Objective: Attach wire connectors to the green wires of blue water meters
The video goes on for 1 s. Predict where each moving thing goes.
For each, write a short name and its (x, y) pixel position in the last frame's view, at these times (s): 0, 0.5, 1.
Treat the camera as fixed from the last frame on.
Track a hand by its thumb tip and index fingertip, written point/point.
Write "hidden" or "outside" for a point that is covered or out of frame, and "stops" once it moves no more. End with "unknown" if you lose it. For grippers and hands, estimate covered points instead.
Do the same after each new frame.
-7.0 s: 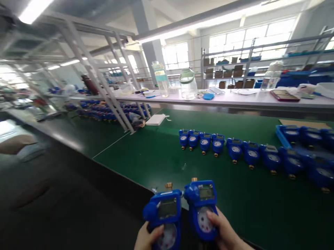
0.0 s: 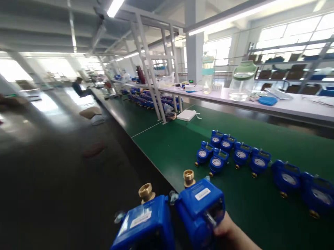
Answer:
blue water meter: (201, 208) (174, 148) (192, 130)
right hand: (212, 235)/(201, 205) (177, 147)/(178, 147) (193, 130)/(193, 130)

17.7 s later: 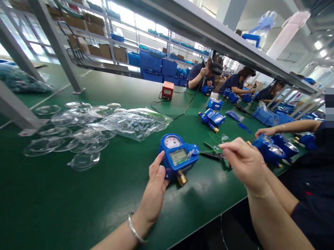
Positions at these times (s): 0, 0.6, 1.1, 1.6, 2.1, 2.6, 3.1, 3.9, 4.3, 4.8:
blue water meter: (177, 155) (178, 157) (176, 157) (177, 157) (177, 155) (175, 146) stops
thin green wire: (215, 141) (171, 178) (159, 179) (156, 182) (171, 173) (186, 163) (186, 161) (184, 162) stops
small gray-blue wire connector: hidden hidden hidden hidden hidden hidden (205, 176) (192, 174) stops
left hand: (161, 166)/(164, 154) (153, 168)/(160, 169) (156, 175)/(160, 177) (160, 181)/(160, 190) (147, 199)/(163, 198) (182, 184)/(178, 192) (183, 166)/(183, 169) (183, 176)/(183, 182) stops
right hand: (223, 151)/(220, 148) (177, 180)/(177, 183) (165, 181)/(166, 190) (162, 185)/(156, 181) (178, 177)/(192, 160) (199, 166)/(198, 150) (204, 183)/(204, 173) (194, 180)/(193, 170) (194, 181)/(194, 171) (191, 183)/(193, 171)

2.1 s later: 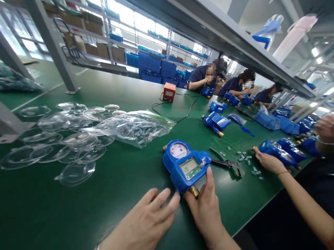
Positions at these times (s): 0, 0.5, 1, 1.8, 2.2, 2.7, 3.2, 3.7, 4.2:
blue water meter: (186, 164) (183, 153) (183, 153) (185, 153) stops
thin green wire: (186, 189) (204, 177) (202, 173) (199, 174) (199, 174) (199, 174) (201, 174) stops
small gray-blue wire connector: hidden hidden (227, 193) (211, 191) (211, 191) (208, 191) (206, 188) stops
left hand: (158, 224)/(177, 221) (203, 206)/(199, 217) (200, 180)/(199, 183) (199, 193)/(201, 200) (200, 193)/(200, 200) (202, 192)/(202, 199) (201, 189)/(205, 184) (206, 182)/(205, 188) (205, 181)/(208, 187)
right hand: (191, 192)/(209, 171) (214, 177)/(213, 158) (228, 203)/(224, 188) (215, 199)/(212, 185) (215, 201)/(213, 186) (211, 203)/(212, 186) (210, 200)/(212, 181) (206, 196)/(207, 187) (208, 185)/(205, 201)

